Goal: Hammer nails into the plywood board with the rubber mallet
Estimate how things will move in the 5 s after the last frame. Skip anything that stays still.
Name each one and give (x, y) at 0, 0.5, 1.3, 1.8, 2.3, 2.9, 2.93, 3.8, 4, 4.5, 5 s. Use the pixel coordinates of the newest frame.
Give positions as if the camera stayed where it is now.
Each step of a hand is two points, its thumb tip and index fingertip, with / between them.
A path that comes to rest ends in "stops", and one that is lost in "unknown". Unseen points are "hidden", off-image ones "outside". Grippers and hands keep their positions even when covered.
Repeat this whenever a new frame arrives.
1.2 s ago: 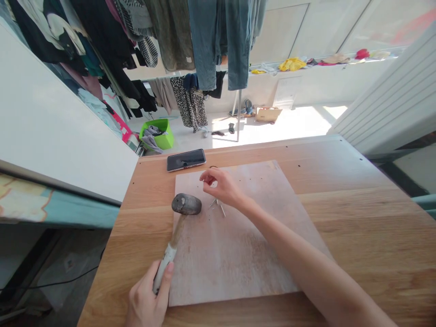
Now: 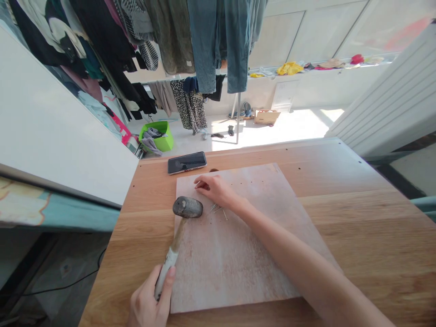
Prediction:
rubber mallet: (177, 238) (171, 220) (171, 220) (168, 227) (168, 227) (168, 227) (169, 227) (184, 215) (169, 222) (169, 226) (165, 227)
steel nail: hidden hidden hidden (208, 202) (208, 186) stops
steel nail: hidden hidden hidden hidden hidden hidden hidden hidden hidden (215, 176) (215, 186)
left hand: (172, 270)/(171, 275) (167, 251)/(166, 260) (167, 247)/(168, 253) (162, 256)/(158, 255) (162, 255)/(160, 256) (162, 255)/(163, 255) (161, 254)/(163, 255) (177, 238)/(177, 237) (163, 251)/(163, 248) (161, 256)/(162, 251) (158, 254)/(160, 252)
right hand: (199, 190)/(193, 186) (200, 190)/(195, 183) (206, 191)/(203, 185) (218, 206)/(208, 207) (216, 185)/(208, 188) (211, 188)/(204, 183) (211, 188)/(203, 183) (212, 189)/(205, 178) (215, 197)/(210, 191) (219, 183)/(214, 182) (219, 187)/(216, 186)

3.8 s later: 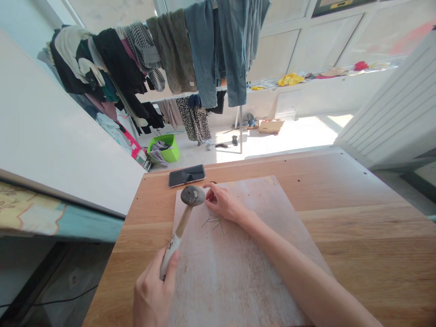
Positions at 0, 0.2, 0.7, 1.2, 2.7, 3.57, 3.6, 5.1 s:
rubber mallet: (181, 228) (167, 234) (167, 239) (163, 240) (164, 232) (164, 240) (164, 240) (173, 236)
steel nail: hidden hidden (212, 190) (212, 199) stops
left hand: (173, 252)/(173, 251) (159, 265)/(161, 262) (158, 270)/(160, 265) (155, 267)/(158, 266) (158, 261)/(159, 257) (155, 268)/(158, 267) (155, 268)/(158, 267) (163, 266)/(164, 261)
right hand: (209, 202)/(202, 191) (211, 210)/(206, 204) (215, 196)/(210, 195) (216, 200)/(212, 199) (231, 211)/(222, 208) (229, 198)/(227, 206) (229, 198)/(227, 206) (223, 199)/(216, 187)

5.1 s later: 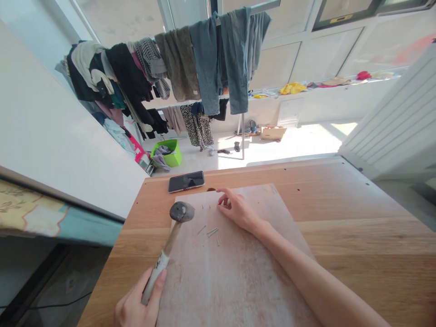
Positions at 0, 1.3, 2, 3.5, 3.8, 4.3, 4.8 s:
rubber mallet: (170, 243) (176, 237) (181, 236) (210, 227) (193, 231) (177, 241) (174, 244)
steel nail: hidden hidden (226, 215) (231, 206) stops
steel nail: hidden hidden (222, 230) (222, 230) (222, 230) (232, 218) (243, 206)
left hand: (158, 274)/(159, 269) (178, 264)/(179, 274) (179, 265)/(179, 266) (205, 251)/(200, 249) (189, 256)/(187, 257) (169, 270)/(169, 270) (167, 272)/(166, 272)
right hand: (221, 207)/(215, 194) (215, 230)/(209, 231) (231, 218)/(226, 219) (232, 207)/(223, 194) (231, 209)/(230, 205) (219, 236)/(220, 240) (247, 207)/(244, 207)

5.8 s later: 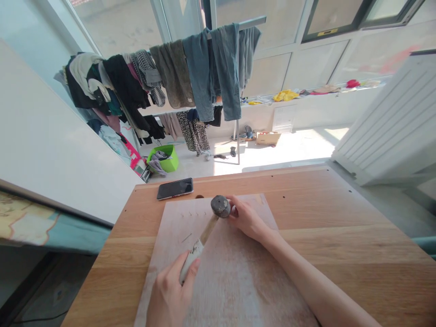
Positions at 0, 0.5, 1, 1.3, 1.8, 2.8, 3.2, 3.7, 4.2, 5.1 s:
rubber mallet: (204, 235) (180, 237) (138, 263) (134, 262) (156, 260) (224, 242) (223, 242) (221, 243) (157, 258) (160, 254)
steel nail: (187, 238) (194, 233) (202, 228) (207, 225) (237, 212) (239, 215) (239, 215) (239, 214) (234, 212) (234, 212)
steel nail: (192, 255) (192, 255) (192, 255) (192, 255) (192, 255) (192, 255) (192, 255) (192, 255) (192, 255) (248, 211)
left hand: (194, 261)/(191, 256) (176, 261)/(176, 258) (146, 284)/(148, 284) (144, 285)/(146, 283) (155, 281)/(156, 279) (209, 257)/(209, 256) (208, 256)/(208, 256) (209, 256)/(206, 252) (158, 276)/(161, 280) (162, 277)/(163, 271)
right hand: (229, 214)/(221, 202) (225, 215)/(220, 206) (183, 240)/(182, 243) (221, 234)/(209, 233) (243, 213)/(232, 208) (240, 216)/(231, 202) (242, 215)/(231, 203) (241, 215)/(231, 203) (208, 242)/(206, 245) (250, 214)/(247, 212)

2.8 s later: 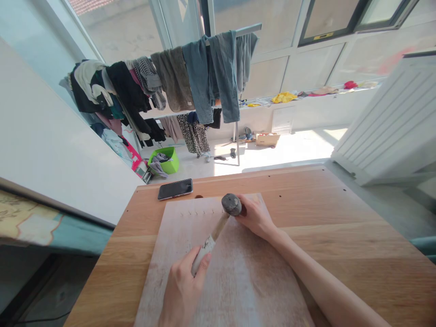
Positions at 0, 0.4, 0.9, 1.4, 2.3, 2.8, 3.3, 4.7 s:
rubber mallet: (216, 233) (216, 231) (215, 232) (161, 243) (168, 241) (183, 244) (218, 229) (247, 252)
steel nail: (190, 252) (190, 252) (190, 252) (190, 252) (244, 210) (244, 211) (246, 212) (343, 203)
left hand: (207, 253)/(207, 253) (206, 252)/(206, 253) (206, 252)/(205, 249) (159, 271)/(162, 276) (162, 272)/(163, 268) (175, 274)/(173, 266) (210, 253)/(209, 253) (170, 282)/(166, 264)
right hand: (238, 215)/(229, 202) (239, 214)/(229, 202) (238, 214)/(228, 203) (206, 239)/(204, 242) (246, 212)/(244, 211) (248, 213)/(246, 212) (247, 213)/(241, 204) (266, 227)/(259, 217)

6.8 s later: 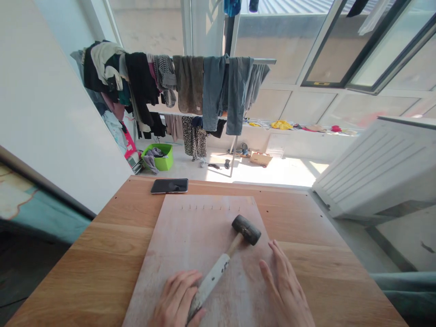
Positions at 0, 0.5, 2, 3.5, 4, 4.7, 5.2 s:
steel nail: (229, 209) (229, 209) (229, 209) (223, 207) (222, 203) hidden hidden
steel nail: (238, 209) (238, 209) (230, 209) hidden hidden hidden hidden
left hand: (198, 302)/(198, 292) (203, 217)/(202, 209) (188, 205)/(191, 209) (197, 206)/(200, 211) (203, 204)/(205, 208) (203, 205)/(206, 211) (199, 209)/(203, 214)
right hand: (264, 267)/(268, 243) (259, 209)/(259, 199) (233, 206)/(231, 205) (224, 206)/(222, 208) (223, 205)/(219, 207) (216, 206)/(212, 209) (216, 206)/(212, 209)

